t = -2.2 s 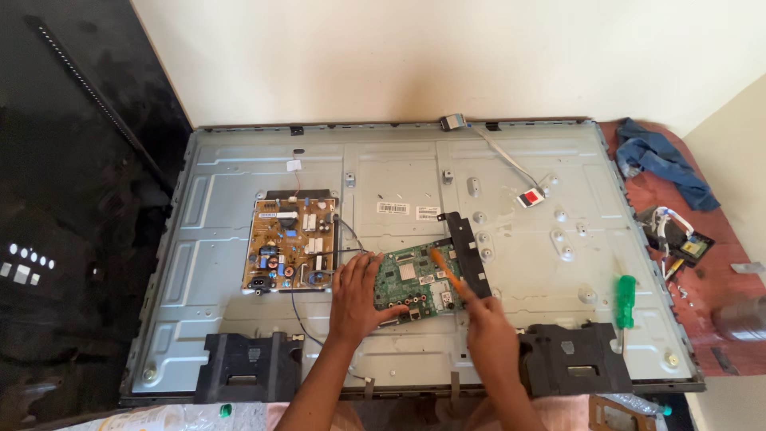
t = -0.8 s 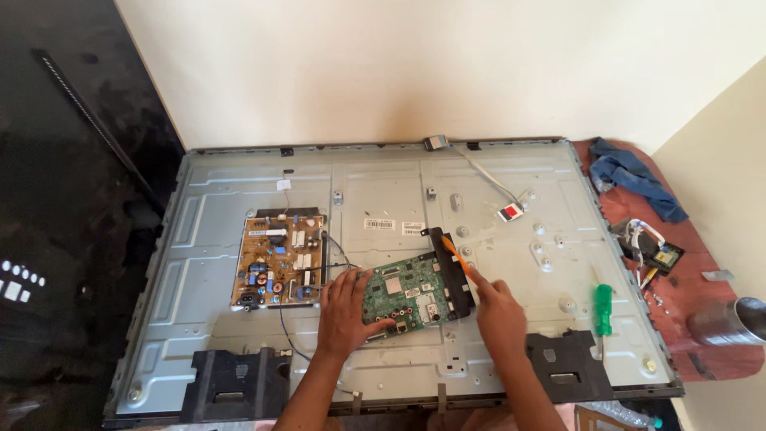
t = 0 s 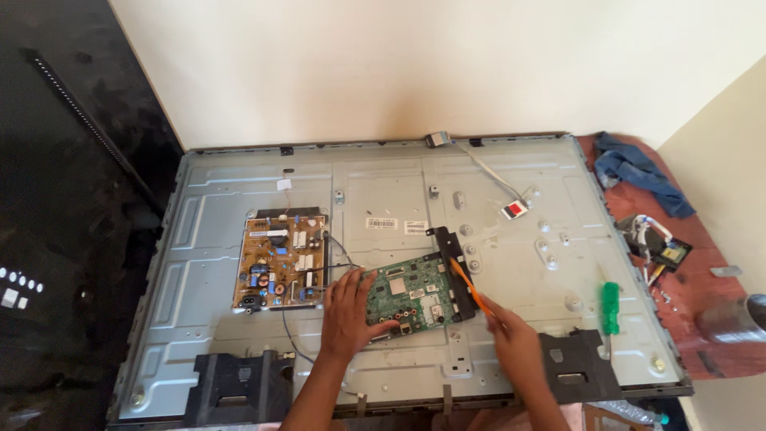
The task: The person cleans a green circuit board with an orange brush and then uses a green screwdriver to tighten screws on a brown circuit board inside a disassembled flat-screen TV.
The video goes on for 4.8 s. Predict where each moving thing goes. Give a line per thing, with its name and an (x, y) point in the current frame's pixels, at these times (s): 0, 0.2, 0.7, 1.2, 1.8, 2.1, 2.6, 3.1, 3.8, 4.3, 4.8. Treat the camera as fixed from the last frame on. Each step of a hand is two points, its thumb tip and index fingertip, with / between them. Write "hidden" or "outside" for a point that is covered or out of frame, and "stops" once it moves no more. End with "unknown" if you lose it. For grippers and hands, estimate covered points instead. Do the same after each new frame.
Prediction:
orange brush: (475, 293) (474, 295) (478, 316) (459, 262) (468, 264) (475, 275) (476, 288) (474, 300) (493, 308) (493, 327) (465, 283)
right hand: (488, 318)/(483, 293) (490, 317)/(483, 294) (491, 346)/(486, 320) (467, 282)/(463, 262) (476, 289)/(473, 267) (486, 301)/(483, 275) (490, 313)/(485, 287) (487, 322)/(482, 298) (504, 343)/(499, 311) (508, 360)/(501, 330) (475, 306)/(472, 285)

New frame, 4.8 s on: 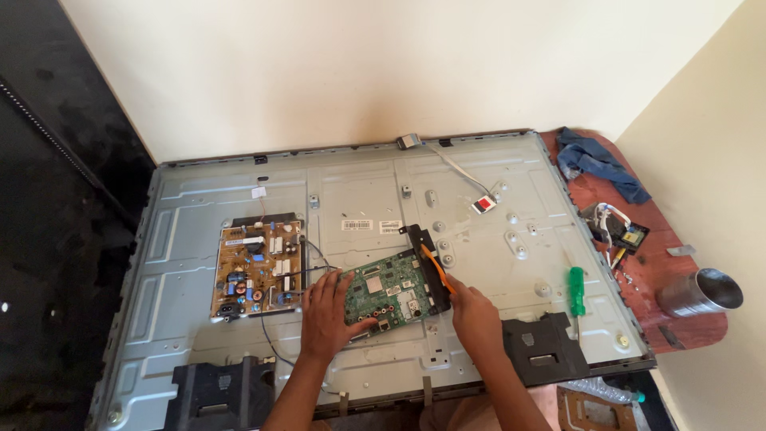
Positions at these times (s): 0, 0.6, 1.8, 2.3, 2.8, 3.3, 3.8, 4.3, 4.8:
orange brush: (444, 277) (456, 302) (383, 305) (385, 324) (386, 295) (368, 296) (368, 305) stops
left hand: (377, 320)/(349, 273) (378, 319)/(350, 272) (381, 322)/(349, 273) (380, 324)/(351, 272) (381, 323)/(350, 272) (366, 317)/(327, 280) (357, 312)/(328, 281) stops
right hand: (455, 298)/(451, 277) (468, 326)/(462, 303) (403, 324)/(386, 299) (411, 341)/(394, 322) (404, 319)/(386, 299) (392, 311)/(373, 289) (388, 322)/(371, 302) (381, 321)/(366, 301) (382, 320)/(364, 300)

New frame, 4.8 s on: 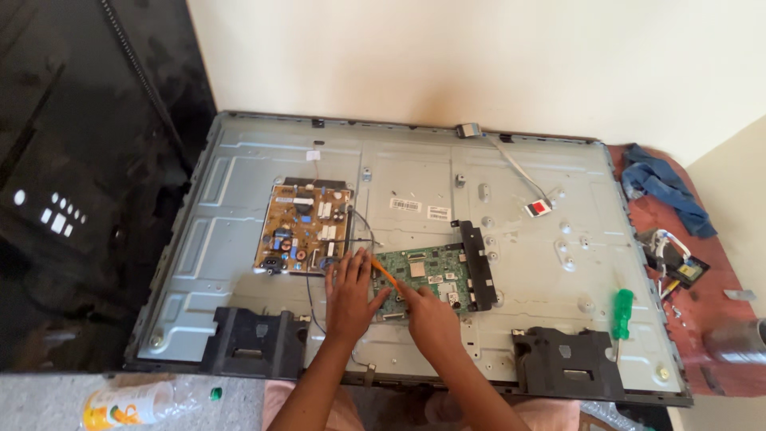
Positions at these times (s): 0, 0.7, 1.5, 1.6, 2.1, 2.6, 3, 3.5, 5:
orange brush: (397, 286) (459, 294) (455, 295) (462, 291) (443, 306) (431, 306) (427, 296) (431, 286) (441, 285)
left hand: (389, 287)/(366, 250) (389, 285)/(370, 250) (389, 283)/(369, 250) (390, 282)/(369, 249) (388, 282)/(367, 248) (388, 280)/(369, 247) (379, 275)/(369, 248) (373, 277)/(369, 250) (369, 277)/(366, 249)
right hand: (414, 303)/(400, 280) (476, 317)/(464, 293) (475, 321)/(459, 295) (480, 318)/(467, 292) (461, 338)/(449, 306) (453, 338)/(439, 302) (457, 313)/(436, 296) (461, 288)/(439, 282) (451, 308)/(445, 288)

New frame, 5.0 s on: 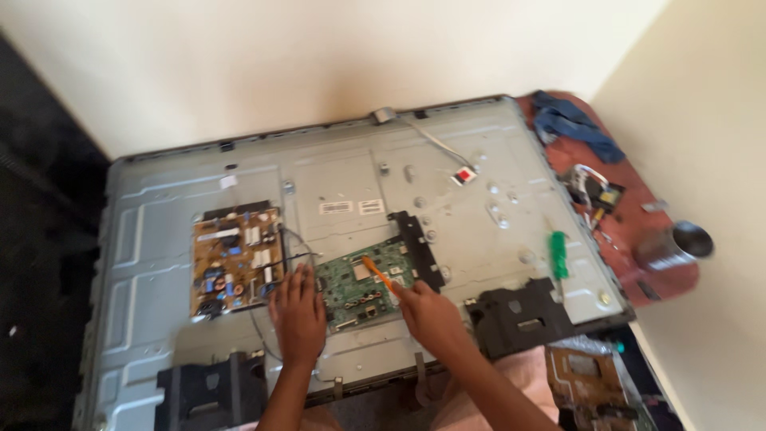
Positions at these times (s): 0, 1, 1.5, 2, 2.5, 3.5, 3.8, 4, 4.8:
orange brush: (389, 283) (395, 282) (407, 274) (404, 298) (425, 284) (370, 339) (376, 336) (366, 333) (395, 296)
right hand: (403, 303)/(393, 284) (408, 299)/(400, 281) (417, 297)/(411, 278) (424, 316)/(411, 295) (438, 311)/(428, 289) (392, 356)/(375, 338) (398, 354)/(379, 334) (391, 346)/(375, 332) (417, 292)/(403, 288)

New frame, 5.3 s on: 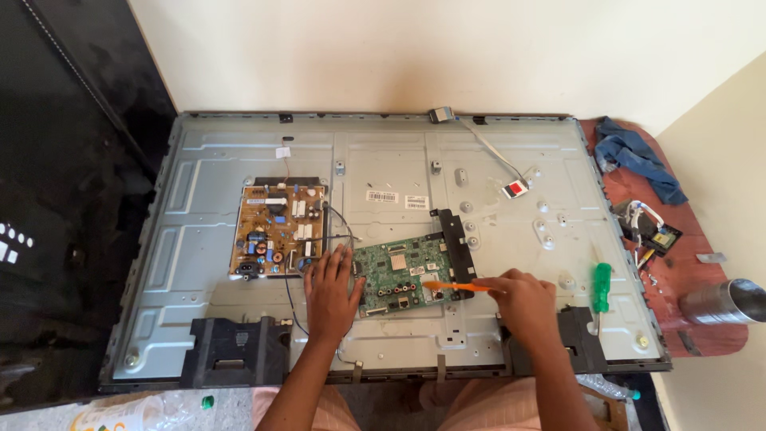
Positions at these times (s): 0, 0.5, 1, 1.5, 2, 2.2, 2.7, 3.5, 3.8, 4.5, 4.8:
orange brush: (463, 286) (443, 278) (439, 283) (426, 286) (425, 297) (420, 277) (414, 275) (444, 265) (409, 282) (391, 277) (417, 269)
left hand: (361, 279)/(348, 249) (360, 279)/(347, 250) (361, 279)/(347, 250) (361, 279)/(348, 250) (361, 279)/(349, 250) (360, 280)/(348, 251) (362, 279)/(349, 248) (360, 276)/(353, 262) (364, 280)/(355, 264) (366, 286)/(365, 270) (365, 285)/(363, 268)
right hand: (491, 291)/(476, 283) (461, 298)/(452, 280) (454, 303)/(449, 285) (437, 308)/(434, 292) (441, 317)/(432, 296) (432, 294)/(426, 277) (430, 292)/(424, 274) (453, 285)/(453, 270) (426, 302)/(417, 282) (409, 296)/(394, 275) (432, 291)/(418, 272)

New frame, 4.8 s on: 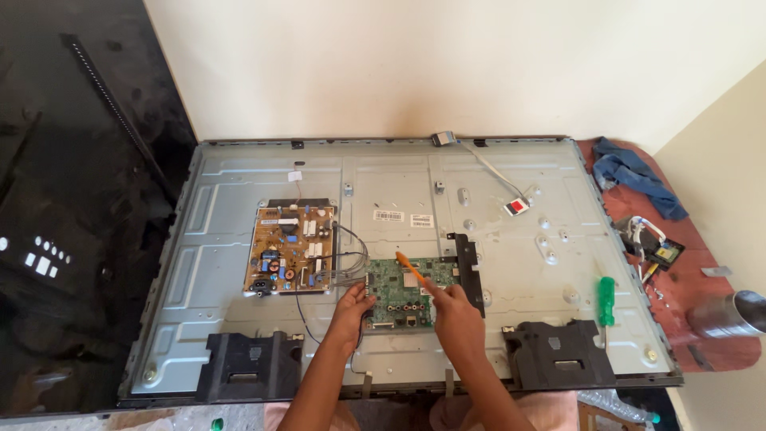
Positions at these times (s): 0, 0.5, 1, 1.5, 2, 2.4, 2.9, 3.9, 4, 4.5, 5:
orange brush: (424, 281) (419, 303) (406, 303) (421, 295) (414, 309) (422, 294) (413, 310) (417, 289) (416, 287) (419, 295) (458, 288)
right hand: (439, 302)/(425, 284) (440, 315)/(421, 300) (430, 309)/(415, 298) (445, 311)/(426, 296) (442, 316)/(423, 304) (445, 311)/(429, 299) (438, 315)/(422, 304) (440, 305)/(424, 286) (440, 302)/(424, 285) (449, 305)/(430, 288) (483, 302)/(467, 288)

